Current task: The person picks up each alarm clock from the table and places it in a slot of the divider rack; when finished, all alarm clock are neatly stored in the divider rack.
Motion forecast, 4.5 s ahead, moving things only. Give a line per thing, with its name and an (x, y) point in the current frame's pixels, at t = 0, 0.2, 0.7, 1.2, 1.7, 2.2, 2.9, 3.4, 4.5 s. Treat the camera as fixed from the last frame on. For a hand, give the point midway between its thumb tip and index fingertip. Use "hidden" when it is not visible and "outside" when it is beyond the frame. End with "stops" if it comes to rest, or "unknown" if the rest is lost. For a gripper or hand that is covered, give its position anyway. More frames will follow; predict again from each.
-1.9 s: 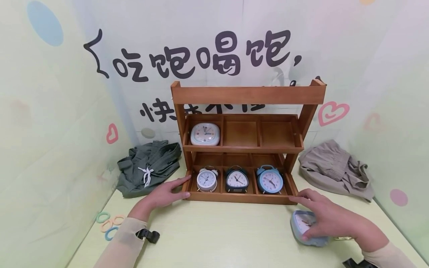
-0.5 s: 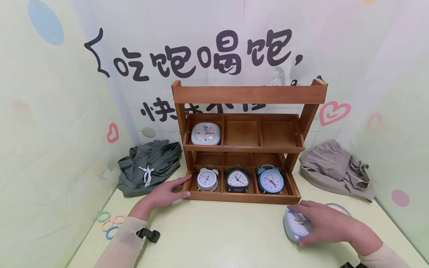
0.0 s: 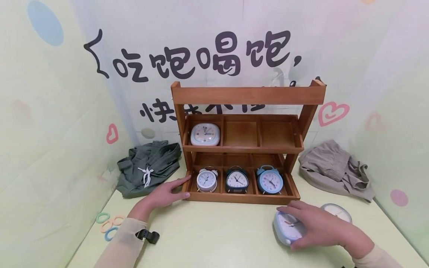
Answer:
light blue square alarm clock: (290, 226) (287, 224) (276, 188) (262, 150) (248, 131) (242, 131) stops
right hand: (286, 230) (282, 225) (272, 193) (258, 151) (243, 132) (236, 132) (233, 133) (234, 134) (268, 156)

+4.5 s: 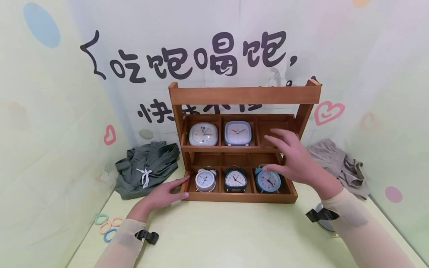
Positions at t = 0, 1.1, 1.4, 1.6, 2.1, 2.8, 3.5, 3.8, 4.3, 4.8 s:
round silver alarm clock with gold base: (329, 217) (329, 217) (329, 217) (328, 215) (330, 216) (323, 212) (316, 210) (315, 202) (308, 177) (296, 147)
right hand: (266, 155) (310, 204) (317, 210) (321, 212) (332, 213) (323, 210) (315, 208) (313, 204) (306, 181) (293, 147)

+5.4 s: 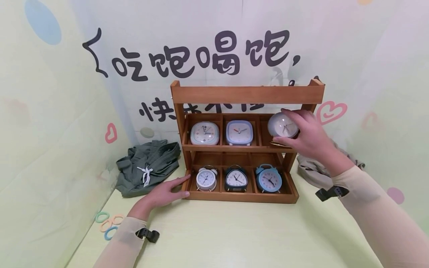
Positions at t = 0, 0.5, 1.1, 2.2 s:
round silver alarm clock with gold base: (284, 127) (277, 128) (275, 129) (275, 131)
right hand: (280, 127) (273, 127) stops

